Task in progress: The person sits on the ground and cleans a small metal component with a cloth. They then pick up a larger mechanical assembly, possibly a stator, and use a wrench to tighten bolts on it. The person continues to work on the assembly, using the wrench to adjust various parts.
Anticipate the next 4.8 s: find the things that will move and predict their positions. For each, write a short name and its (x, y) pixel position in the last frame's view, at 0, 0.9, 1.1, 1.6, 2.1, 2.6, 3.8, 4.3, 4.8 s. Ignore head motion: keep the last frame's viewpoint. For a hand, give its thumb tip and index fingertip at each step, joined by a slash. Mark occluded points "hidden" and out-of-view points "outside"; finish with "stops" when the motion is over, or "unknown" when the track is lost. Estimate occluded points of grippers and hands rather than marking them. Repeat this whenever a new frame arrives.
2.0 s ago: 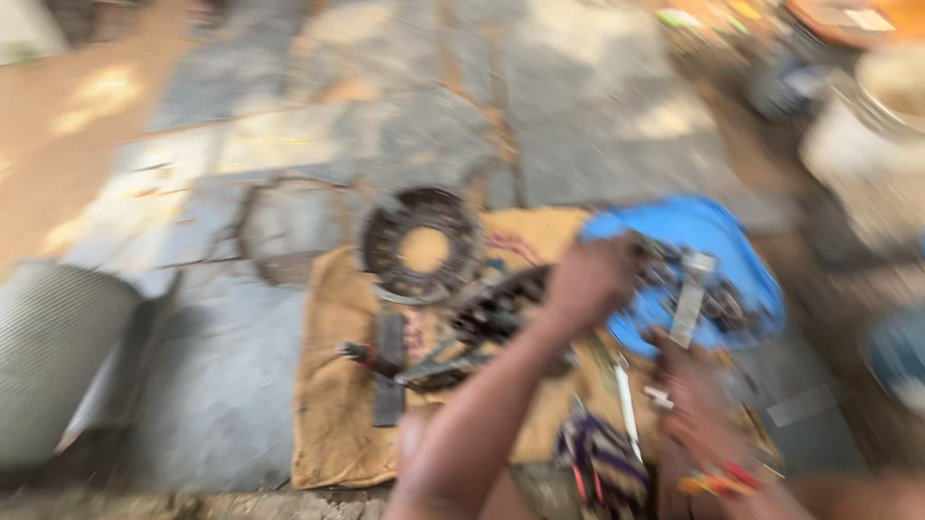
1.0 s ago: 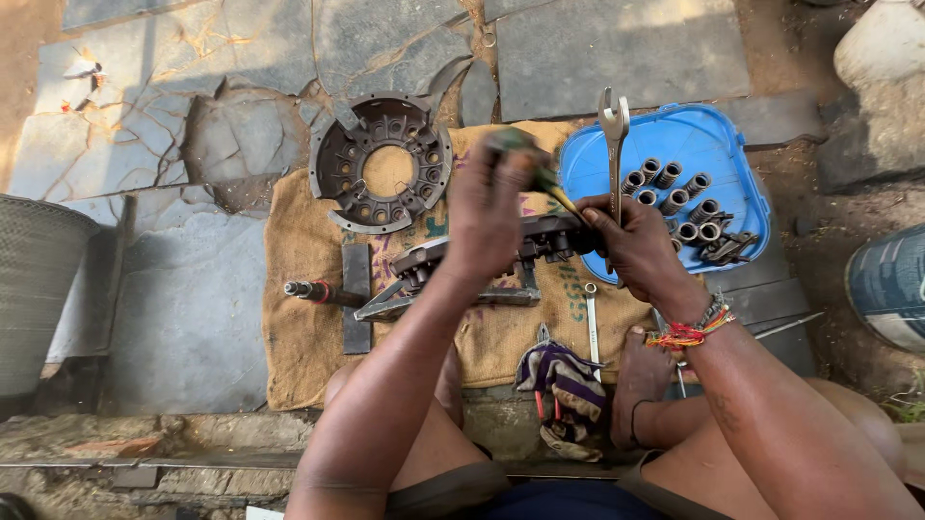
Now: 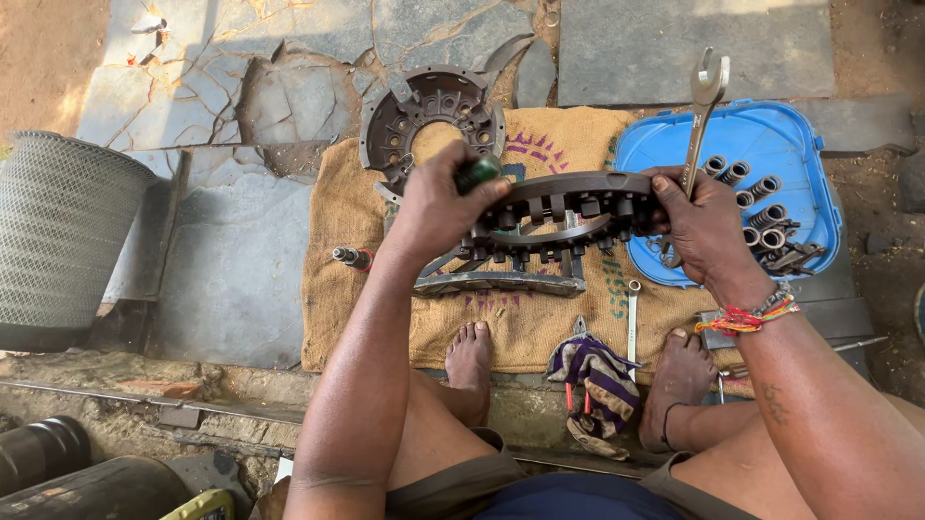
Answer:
dark metal pressure plate ring: (561, 211) (550, 218) (557, 219) (562, 170) (572, 202) (571, 203) (513, 209) (521, 206) (519, 200)
large open-ended wrench: (691, 159) (677, 173) (685, 167) (663, 192) (684, 184) (666, 178) (666, 195) (684, 199) (716, 147)
green-handled screwdriver: (470, 176) (439, 235) (442, 234) (477, 158) (497, 163) (505, 171) (628, 188) (642, 188) (631, 178)
left hand: (506, 188)/(479, 177) (482, 269)/(461, 228) (493, 258)/(458, 225) (506, 180)/(471, 123) (513, 194)/(508, 153) (538, 208)/(521, 156) (633, 215)/(630, 174) (640, 218)/(643, 178) (639, 208)/(631, 182)
right hand: (657, 181)/(645, 181) (650, 185)/(640, 184) (658, 182)/(649, 184) (643, 203)/(632, 202) (656, 204)/(643, 197) (644, 202)/(639, 190) (635, 212)/(643, 232) (672, 206)/(667, 206) (713, 204)/(716, 146)

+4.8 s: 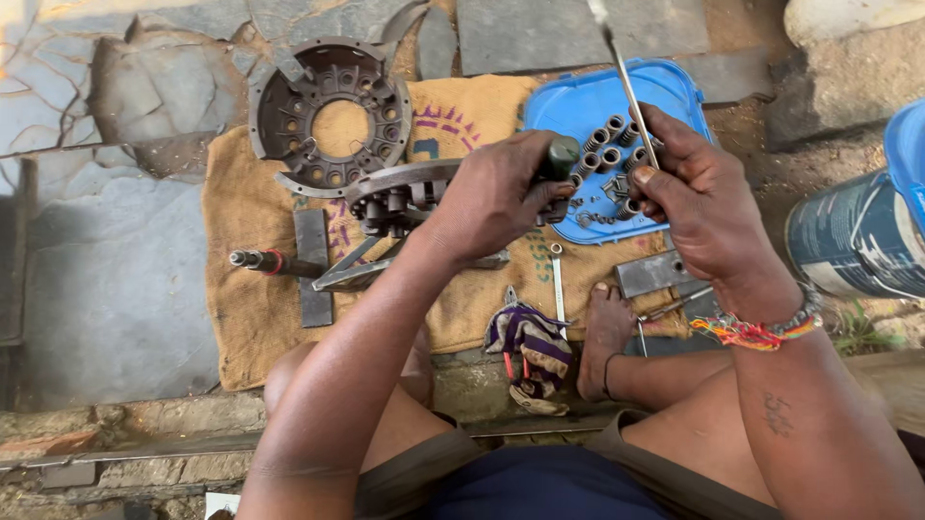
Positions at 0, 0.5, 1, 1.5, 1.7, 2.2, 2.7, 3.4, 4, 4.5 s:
large open-ended wrench: (636, 116) (666, 150) (688, 180) (687, 190) (684, 196) (646, 205) (725, 198) (655, 217) (653, 215) (657, 224)
green-handled screwdriver: (558, 156) (568, 154) (572, 156) (576, 154) (577, 153) (564, 164) (584, 162) (573, 164) stops
left hand: (569, 188)/(558, 161) (576, 186)/(563, 158) (577, 187)/(566, 162) (580, 186)/(566, 163) (578, 187)/(570, 159) (581, 189)/(576, 165) (579, 189)/(572, 166) (581, 196)/(577, 165) (584, 193)/(573, 166) (584, 197)/(583, 171)
right hand: (638, 176)/(635, 115) (671, 209)/(676, 137) (688, 224)/(706, 148) (691, 243)/(689, 177) (683, 241)/(689, 174) (669, 257)/(658, 195) (723, 238)/(748, 172) (680, 263)/(675, 204) (674, 268)/(673, 206) (666, 266)/(670, 243)

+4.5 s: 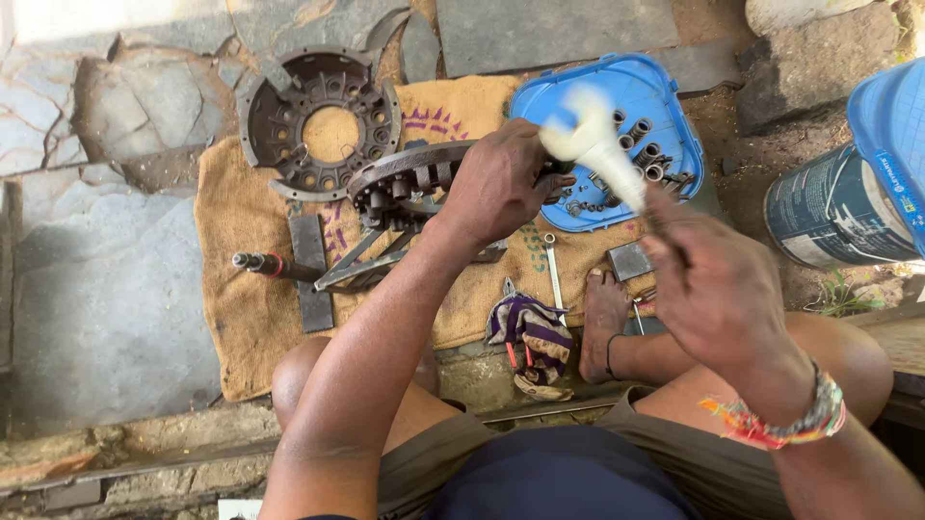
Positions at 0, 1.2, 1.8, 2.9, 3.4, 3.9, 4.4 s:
large open-ended wrench: (639, 199) (643, 199) (655, 192) (641, 205) (629, 215) (622, 202) (622, 197)
right hand: (649, 239)/(652, 217) (654, 237)/(656, 190) (662, 232)/(675, 186) (650, 240)/(655, 197) (639, 250)/(642, 207) (633, 236)/(636, 193) (634, 234)/(634, 195)

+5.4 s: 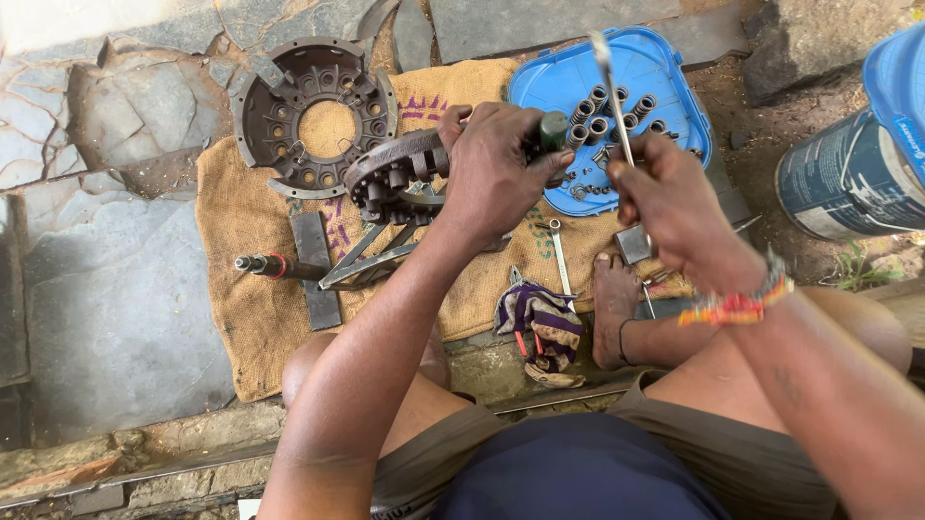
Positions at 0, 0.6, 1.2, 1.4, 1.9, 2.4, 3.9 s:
dark metal pressure plate ring: (434, 170) (461, 172) (470, 189) (476, 186) (477, 160) (478, 171) (479, 161)
large open-ended wrench: (623, 142) (572, 122) (576, 130) (583, 127) (587, 154) (589, 130) (566, 115)
green-handled screwdriver: (549, 134) (526, 105) (346, 220) (371, 226) (318, 143) (348, 114) (418, 118)
left hand: (571, 163)/(552, 136) (556, 121)/(539, 96) (355, 199)/(353, 202) (354, 198)/(369, 194) (341, 133)/(337, 140) (364, 101)/(362, 126) (429, 91)/(406, 129)
right hand: (612, 171)/(613, 167) (561, 146)/(562, 136) (571, 155)/(567, 142) (578, 147)/(573, 139) (581, 150)/(565, 147) (576, 152)/(572, 150) (560, 127)/(554, 129)

